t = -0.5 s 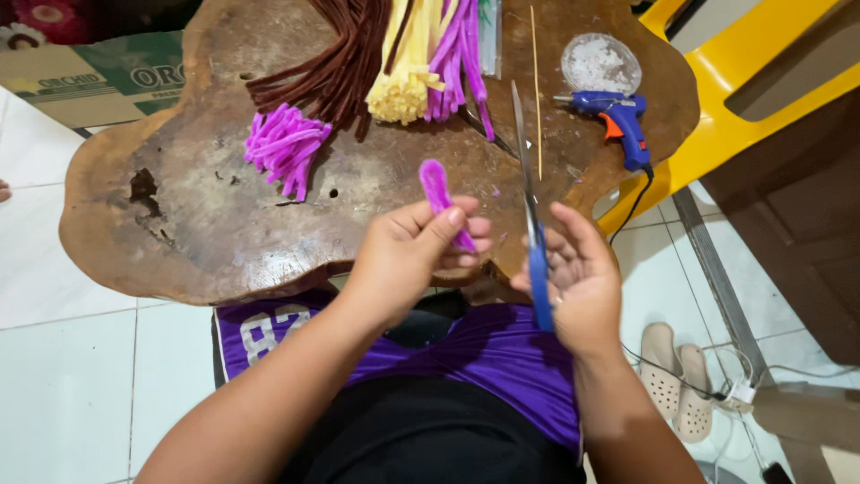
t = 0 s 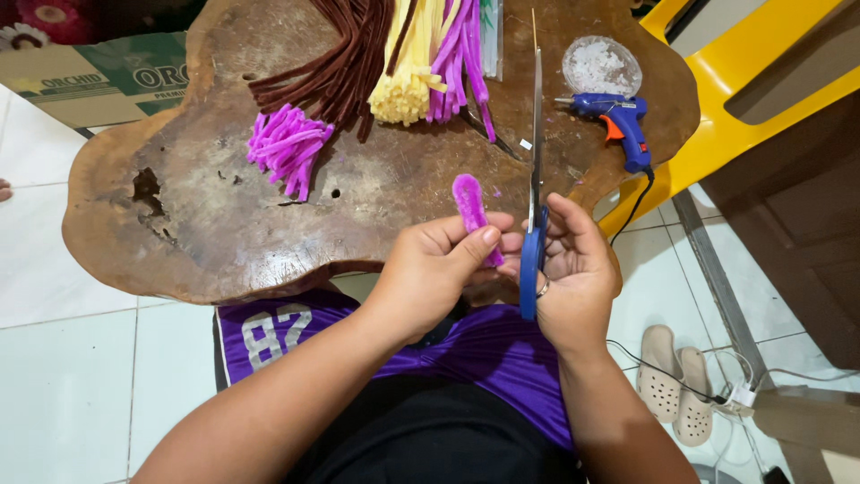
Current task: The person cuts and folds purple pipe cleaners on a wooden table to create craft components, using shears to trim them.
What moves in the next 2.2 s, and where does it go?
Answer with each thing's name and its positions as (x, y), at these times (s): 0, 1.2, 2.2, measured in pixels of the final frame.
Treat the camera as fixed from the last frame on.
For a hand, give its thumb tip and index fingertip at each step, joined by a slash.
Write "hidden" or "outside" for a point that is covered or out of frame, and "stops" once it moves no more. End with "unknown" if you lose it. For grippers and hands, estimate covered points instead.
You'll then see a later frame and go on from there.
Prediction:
folded purple pipe cleaner: (474, 216) (435, 174) (479, 228)
blue-handled shears: (535, 208) (501, 290) (499, 286)
left hand: (497, 229)/(513, 220) (442, 195)/(457, 202) (466, 265)/(471, 261)
right hand: (502, 265)/(558, 196) (536, 381)/(483, 281) (507, 360)/(471, 269)

